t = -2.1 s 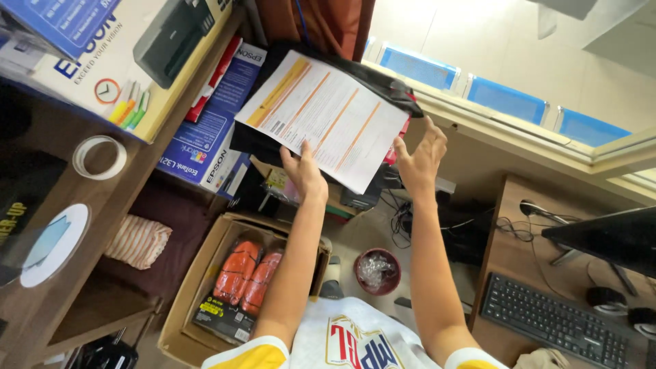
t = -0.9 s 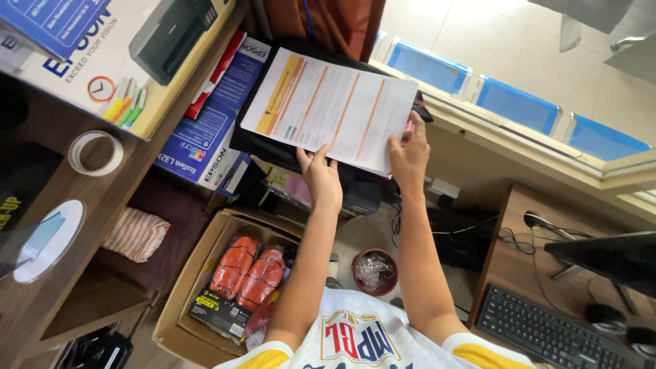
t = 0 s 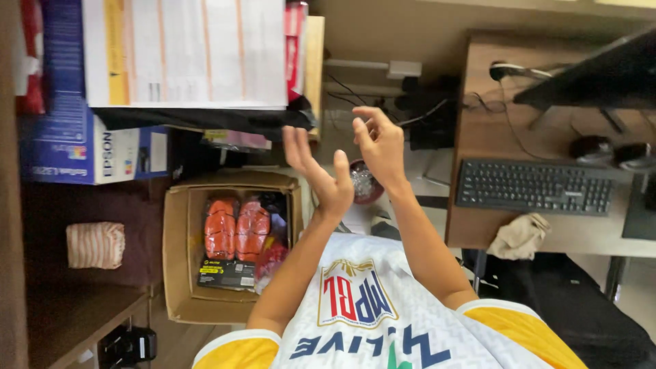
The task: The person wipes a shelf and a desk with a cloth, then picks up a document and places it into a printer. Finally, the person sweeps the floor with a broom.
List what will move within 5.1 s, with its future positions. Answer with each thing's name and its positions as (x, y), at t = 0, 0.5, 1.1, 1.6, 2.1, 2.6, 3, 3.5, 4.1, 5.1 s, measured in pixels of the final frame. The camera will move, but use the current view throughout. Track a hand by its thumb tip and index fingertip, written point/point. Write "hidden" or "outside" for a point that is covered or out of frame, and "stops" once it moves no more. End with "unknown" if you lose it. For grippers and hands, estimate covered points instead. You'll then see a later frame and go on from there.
beige cleaning cloth: (520, 237) (520, 237) (508, 224) (423, 209) (322, 158) (301, 154) (297, 157) (335, 156) (388, 204) (361, 244)
left hand: (336, 152)/(289, 132) (456, 236)/(453, 218) (458, 246)/(453, 217) (422, 216)/(416, 203) (264, 153)/(243, 135) (275, 133)/(245, 109) (281, 132)/(254, 109) (337, 178)/(324, 153) (384, 198)/(386, 196) (361, 224)/(357, 211)
right hand: (358, 120)/(358, 108) (515, 214)/(534, 204) (486, 239)/(492, 220) (428, 217)/(422, 212) (308, 121)/(298, 98) (288, 117)/(282, 89) (286, 122)/(280, 93) (354, 141)/(348, 138) (408, 210)/(400, 200) (379, 217)/(386, 214)

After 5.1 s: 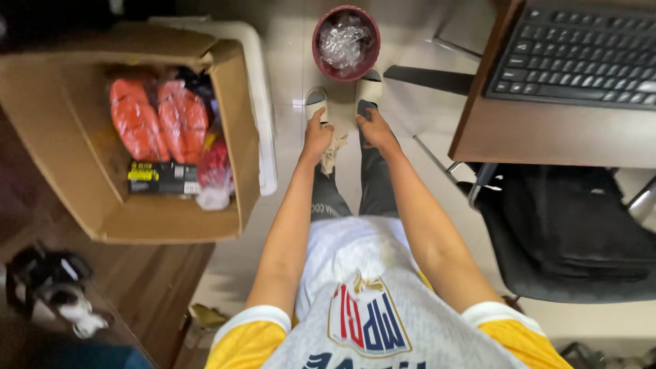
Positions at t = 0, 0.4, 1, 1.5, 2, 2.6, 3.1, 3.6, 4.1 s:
beige cleaning cloth: (331, 152) (327, 105) (342, 82) (360, 97) (319, 178) (275, 293) outside outside outside
small maroon trash bin: (345, 43) (345, 43) (371, 37) (389, 41) (389, 41) (389, 41) (389, 41) (389, 41) hidden
left hand: (329, 126)/(324, 107) (326, 81)/(310, 64) (344, 64)/(334, 48) (359, 80)/(358, 72) (311, 170)/(312, 174) (264, 309)/(260, 288) outside outside outside
right hand: (355, 117)/(367, 110) (349, 84)/(355, 81) (373, 67)/(372, 66) (376, 83)/(374, 82) (329, 176)/(316, 172) (277, 285)/(270, 279) (185, 350)/(190, 349) outside outside

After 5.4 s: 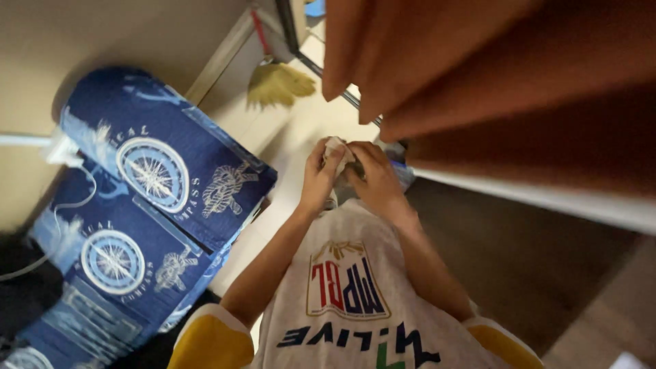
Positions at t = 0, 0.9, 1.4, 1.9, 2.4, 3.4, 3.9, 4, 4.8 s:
beige cleaning cloth: (338, 154) hidden hidden hidden (280, 98) hidden hidden hidden hidden
straw broom with red handle: (271, 64) (271, 64) outside (236, 17) (259, 47) (323, 147) (334, 209) (340, 228) outside
left hand: (338, 149)/(336, 138) outside outside outside (282, 84)/(278, 64) (315, 183)/(324, 181) (329, 242)/(343, 223) (336, 260)/(353, 241) outside
right hand: (349, 170)/(348, 145) outside outside outside (278, 73)/(277, 65) (343, 194)/(350, 182) (361, 271)/(361, 247) (365, 297)/(366, 270) outside

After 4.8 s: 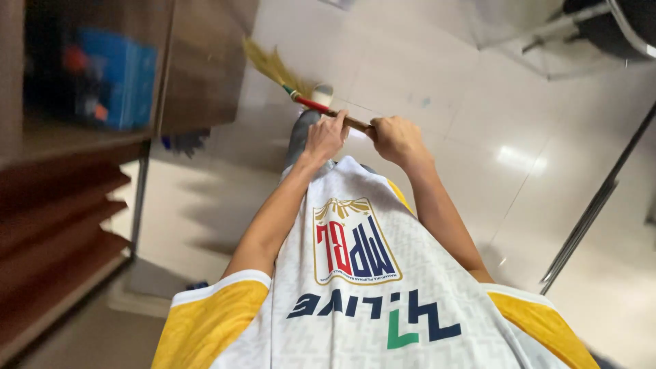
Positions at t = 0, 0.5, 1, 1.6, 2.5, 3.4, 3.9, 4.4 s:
beige cleaning cloth: hidden (337, 153) (387, 103) (388, 91) (389, 76) (384, 110) (384, 129) (385, 148)
straw broom with red handle: (311, 104) (384, 96) (434, 28) outside outside (411, 89) (446, 124) (425, 59)
left hand: (347, 127)/(344, 112) (355, 132)/(358, 120) (392, 106)/(393, 98) (431, 25)/(425, 20) (394, 77)/(392, 72) (388, 111)/(387, 105) (417, 170)/(409, 171) (387, 126)/(390, 120)
right hand: (369, 132)/(375, 135) (399, 148)/(405, 145) (424, 116)/(431, 111) outside (428, 67)/(433, 58) (413, 152)/(416, 138) (446, 189)/(449, 177) (418, 125)/(422, 110)

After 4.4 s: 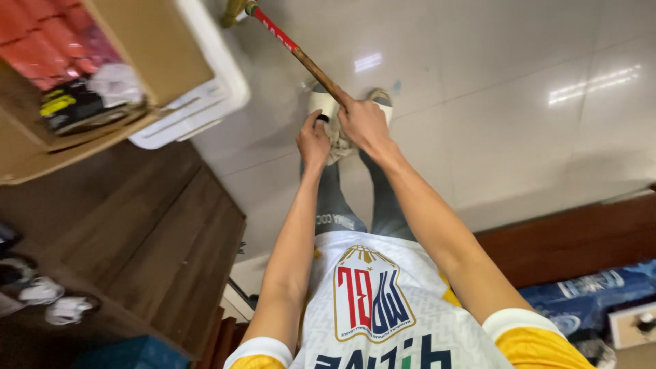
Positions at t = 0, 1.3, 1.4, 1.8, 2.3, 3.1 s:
beige cleaning cloth: (337, 147) (332, 163) (348, 165) (429, 178) (459, 190) (416, 196)
straw broom with red handle: (277, 33) (338, 73) (370, 75) (446, 92) (554, 100) (427, 111)
left hand: (320, 121)/(319, 111) (334, 135)/(321, 119) (351, 138)/(339, 121) (440, 154)/(428, 138) (471, 168)/(460, 154) (421, 179)/(413, 165)
right hand: (342, 109)/(335, 84) (389, 132)/(381, 110) (417, 138)/(412, 120) (491, 165)/(489, 150) (623, 196)/(630, 184) (456, 166)/(453, 151)

